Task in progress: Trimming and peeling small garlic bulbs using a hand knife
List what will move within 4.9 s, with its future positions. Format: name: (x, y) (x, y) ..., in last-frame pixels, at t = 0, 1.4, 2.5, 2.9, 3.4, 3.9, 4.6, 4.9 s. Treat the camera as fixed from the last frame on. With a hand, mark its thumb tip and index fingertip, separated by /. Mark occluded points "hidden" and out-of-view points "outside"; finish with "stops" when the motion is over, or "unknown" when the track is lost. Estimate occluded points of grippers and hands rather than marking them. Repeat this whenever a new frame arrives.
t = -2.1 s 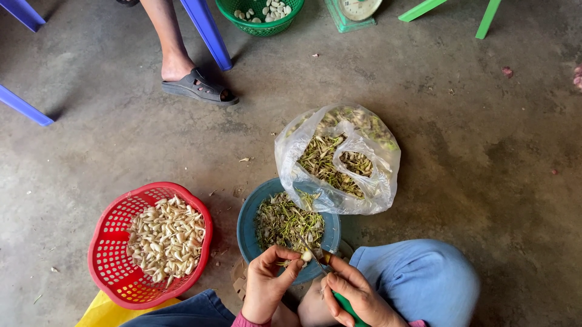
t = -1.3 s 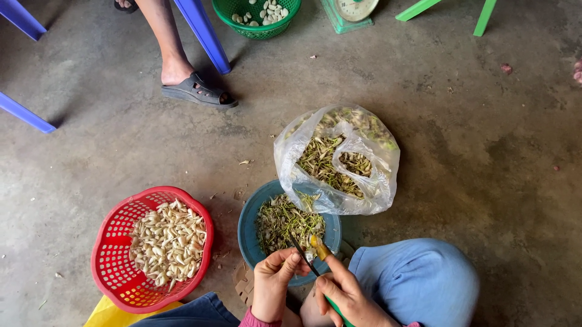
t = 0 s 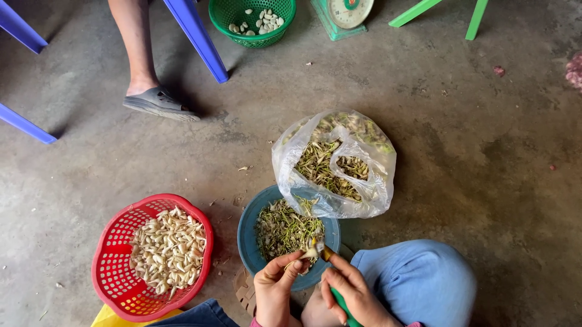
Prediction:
green-handled knife: (333, 284) (328, 287) (340, 292) (362, 281) (349, 280) (339, 292) (331, 286) (330, 286)
small garlic bulb: hidden hidden hidden hidden (298, 239) (303, 261) (299, 264) (300, 265)
left hand: (299, 267)/(298, 255) (303, 269)/(299, 244) (229, 264)/(223, 250) (290, 259)/(292, 256) (297, 246)/(300, 237) (297, 275)/(303, 248) (301, 271)/(300, 266) (301, 271)/(300, 268)
right hand: (329, 274)/(316, 252) (326, 280)/(307, 263) (329, 270)/(318, 249) (352, 266)/(334, 255) (340, 269)/(325, 247) (331, 277)/(317, 258) (324, 285)/(312, 256) (326, 284)/(313, 260)

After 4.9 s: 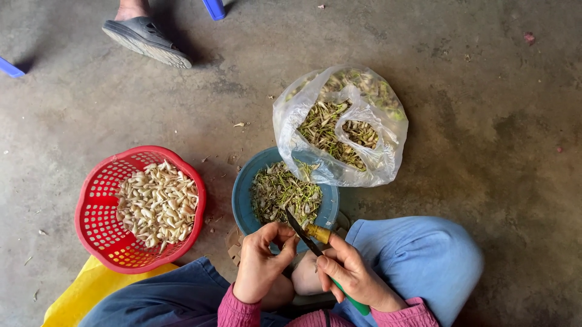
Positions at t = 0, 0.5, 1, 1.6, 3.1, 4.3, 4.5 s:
green-handled knife: (325, 261) (326, 260) (331, 262) (334, 261) (336, 254) (327, 261) (328, 260)
small garlic bulb: (293, 235) (296, 234) (298, 229) (288, 222) (230, 168) stops
small garlic bulb: hidden hidden hidden hidden (280, 196) (300, 228) (301, 229)
left hand: (294, 244)/(294, 240) (298, 243)/(299, 236) (293, 238)/(294, 231) (279, 225)/(282, 219) (289, 204)/(284, 191) (299, 235)/(294, 234) (300, 237)/(296, 235)
right hand: (321, 259)/(308, 232) (320, 258)/(313, 222) (327, 252)/(310, 230) (329, 242)/(313, 225) (331, 238)/(317, 219) (324, 254)/(310, 227) (325, 253)/(312, 225)

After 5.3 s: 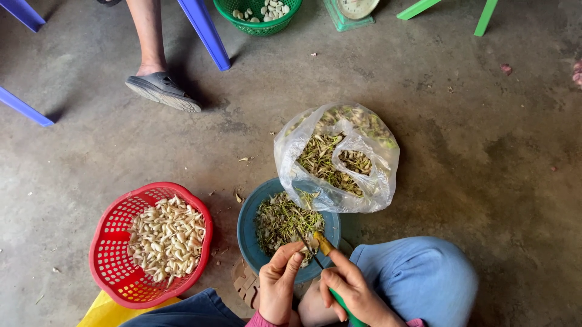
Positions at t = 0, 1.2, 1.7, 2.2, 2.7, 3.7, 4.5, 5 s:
green-handled knife: (327, 278) (340, 269) (329, 282) (327, 283) (331, 286) (330, 273) (334, 285) (340, 276)
left hand: (300, 258)/(305, 247) (297, 257)/(302, 250) (294, 256)/(299, 248) (300, 259)/(296, 256) (295, 256)/(297, 251) (295, 256)/(300, 244) (217, 250)/(218, 244) (253, 217)/(250, 209)
right hand: (325, 274)/(314, 247) (337, 259)/(326, 243) (328, 273)/(312, 253) (325, 275)/(309, 256) (328, 276)/(307, 258) (327, 270)/(321, 245) (329, 270)/(317, 248) (338, 266)/(327, 254)

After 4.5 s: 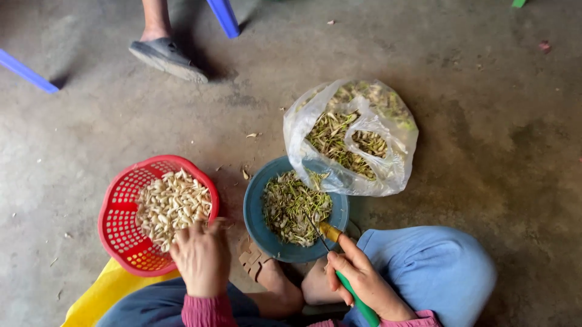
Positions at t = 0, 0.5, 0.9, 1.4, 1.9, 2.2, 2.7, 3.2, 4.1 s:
green-handled knife: (337, 271) (344, 261) (351, 248) (378, 247) (362, 253) (335, 258) (331, 269) (335, 272) (329, 270)
small garlic bulb: hidden hidden hidden hidden hidden (299, 225) (304, 238) (306, 241) (300, 238)
left hand: (219, 230)/(219, 224) (256, 198)/(253, 189) (250, 178)/(245, 177) (238, 195)/(241, 187) (301, 194)/(296, 191) (298, 226)/(301, 218) (307, 245)/(304, 235) (309, 248)/(306, 240) (297, 238)/(301, 236)
right hand: (333, 255)/(321, 232) (342, 251)/(331, 238) (350, 240)/(341, 224) (379, 246)/(362, 224) (361, 247)/(347, 231) (335, 262)/(329, 231) (330, 266)/(314, 241) stops

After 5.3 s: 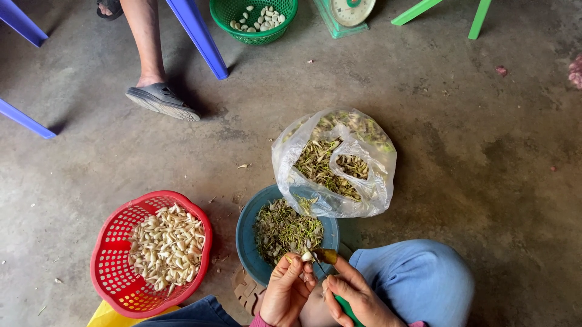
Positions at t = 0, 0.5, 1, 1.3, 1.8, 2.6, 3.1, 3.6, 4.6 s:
green-handled knife: (332, 287) (321, 289) (323, 287) (327, 279) (329, 289) (334, 286) (326, 287) (320, 289) (325, 293)
left hand: (296, 262)/(298, 260) (293, 259)/(298, 262) (291, 258)/(299, 260) (290, 255)/(297, 249) (300, 288)/(309, 272) (300, 260)/(288, 254) (295, 270)/(294, 251) (295, 264)/(300, 253) (294, 264)/(291, 257)
right hand: (330, 279)/(312, 254) (320, 290)/(309, 261) (322, 286)/(309, 263) (327, 277)/(316, 256) (318, 278)/(311, 253) (326, 270)/(314, 254) (319, 279)/(305, 255) (317, 288)/(309, 256) (322, 284)/(306, 259)

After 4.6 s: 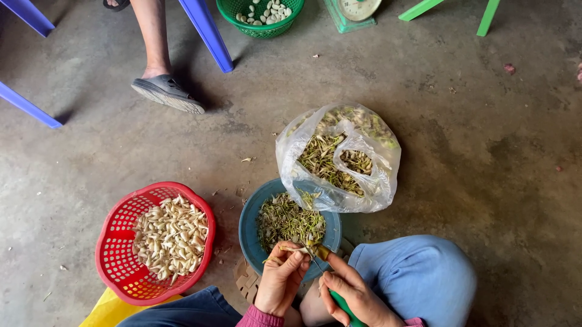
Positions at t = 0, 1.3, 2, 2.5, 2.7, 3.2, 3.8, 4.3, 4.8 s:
green-handled knife: (328, 283) (337, 280) (326, 283) (319, 277) (320, 279) (316, 297) (322, 288) (327, 289) (317, 283)
left hand: (297, 255)/(295, 248) (291, 252)/(296, 251) (299, 257)/(300, 252) (250, 274)/(255, 262) (199, 268)/(185, 246) (277, 254)/(289, 236) (289, 264)/(292, 256) (291, 267)/(295, 259) (287, 260)/(290, 248)
right hand: (326, 274)/(310, 250) (333, 263)/(319, 244) (321, 277)/(311, 249) (316, 273)/(307, 248) (318, 275)/(309, 251) (311, 283)/(295, 259) (319, 281)/(302, 257) (318, 273)/(305, 258) (313, 279)/(301, 258)

